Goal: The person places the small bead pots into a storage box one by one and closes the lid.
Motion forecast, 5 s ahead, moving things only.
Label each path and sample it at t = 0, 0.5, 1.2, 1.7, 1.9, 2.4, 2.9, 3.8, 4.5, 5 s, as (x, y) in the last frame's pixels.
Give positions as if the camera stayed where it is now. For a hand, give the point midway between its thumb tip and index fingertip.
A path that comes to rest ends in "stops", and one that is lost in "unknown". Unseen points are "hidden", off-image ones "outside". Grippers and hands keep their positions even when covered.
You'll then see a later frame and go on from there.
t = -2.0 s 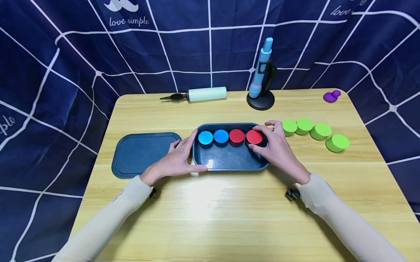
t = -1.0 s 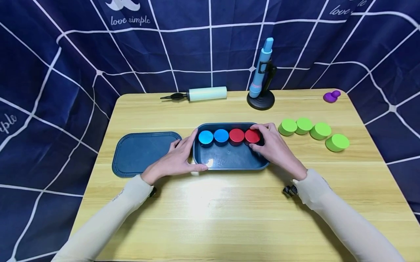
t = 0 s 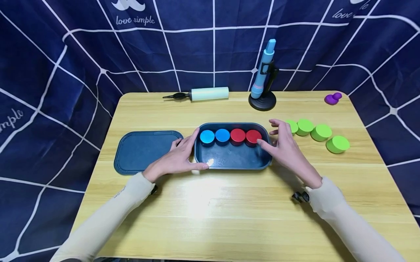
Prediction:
green bead pot: (338, 145) (338, 145) (338, 145) (338, 145) (338, 145) (340, 144) (340, 145) (345, 145) (333, 140) (315, 134)
right hand: (271, 130) (297, 130) (341, 131) (357, 139) (354, 142) (346, 144) (345, 146) (351, 146) (339, 141) (320, 134)

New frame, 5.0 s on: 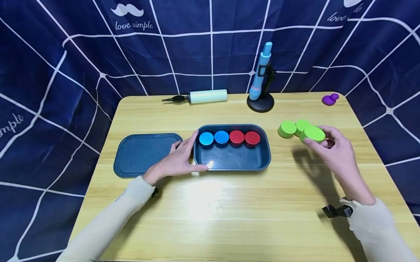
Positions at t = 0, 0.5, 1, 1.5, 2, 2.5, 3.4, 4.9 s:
green bead pot: (312, 135) (296, 132) (278, 135) (254, 143) (231, 150) (216, 154) (207, 155) (205, 154)
right hand: (318, 135) (302, 133) (282, 134) (258, 143) (235, 151) (220, 155) (214, 156) (221, 146)

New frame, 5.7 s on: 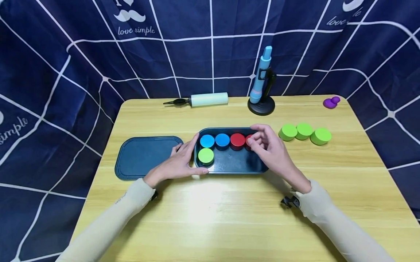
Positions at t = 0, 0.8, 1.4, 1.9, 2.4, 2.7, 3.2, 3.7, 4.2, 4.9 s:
green bead pot: (321, 136) (321, 136) (321, 136) (320, 135) (320, 136) (321, 138) (320, 140) (301, 140) (278, 139) (251, 141)
right hand: (256, 135) (311, 127) (334, 129) (329, 136) (327, 137) (329, 139) (328, 139) (306, 140) (285, 138) (257, 141)

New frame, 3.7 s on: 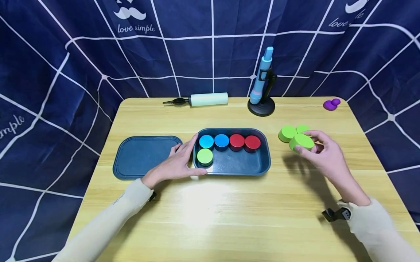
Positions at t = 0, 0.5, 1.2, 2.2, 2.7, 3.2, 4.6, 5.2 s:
green bead pot: (301, 143) (279, 141) (251, 143) (227, 156) (225, 157) stops
right hand: (306, 142) (285, 140) (257, 143) (230, 158) (229, 158) (231, 159) (279, 136) (318, 126)

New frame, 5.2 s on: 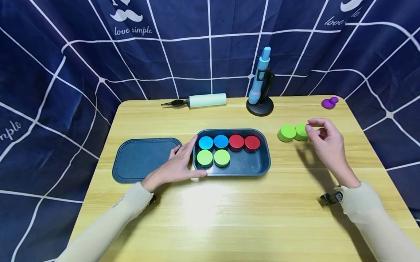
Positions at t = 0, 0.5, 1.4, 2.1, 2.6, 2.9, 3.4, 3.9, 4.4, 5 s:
green bead pot: (301, 132) (301, 132) (303, 132) (311, 130) (308, 131) (301, 134) (282, 139) (270, 145) (258, 150) (247, 154)
right hand: (317, 125) (319, 124) (311, 132) (320, 131) (317, 131) (309, 134) (290, 139) (277, 145) (264, 150) (251, 155)

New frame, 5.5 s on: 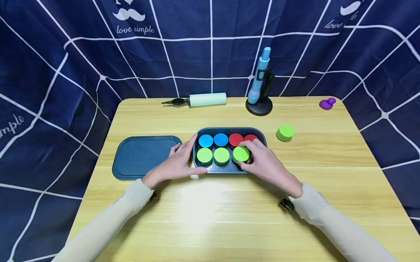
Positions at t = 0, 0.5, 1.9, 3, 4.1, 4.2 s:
right hand: (246, 155) (246, 157) (258, 148) (291, 130) stops

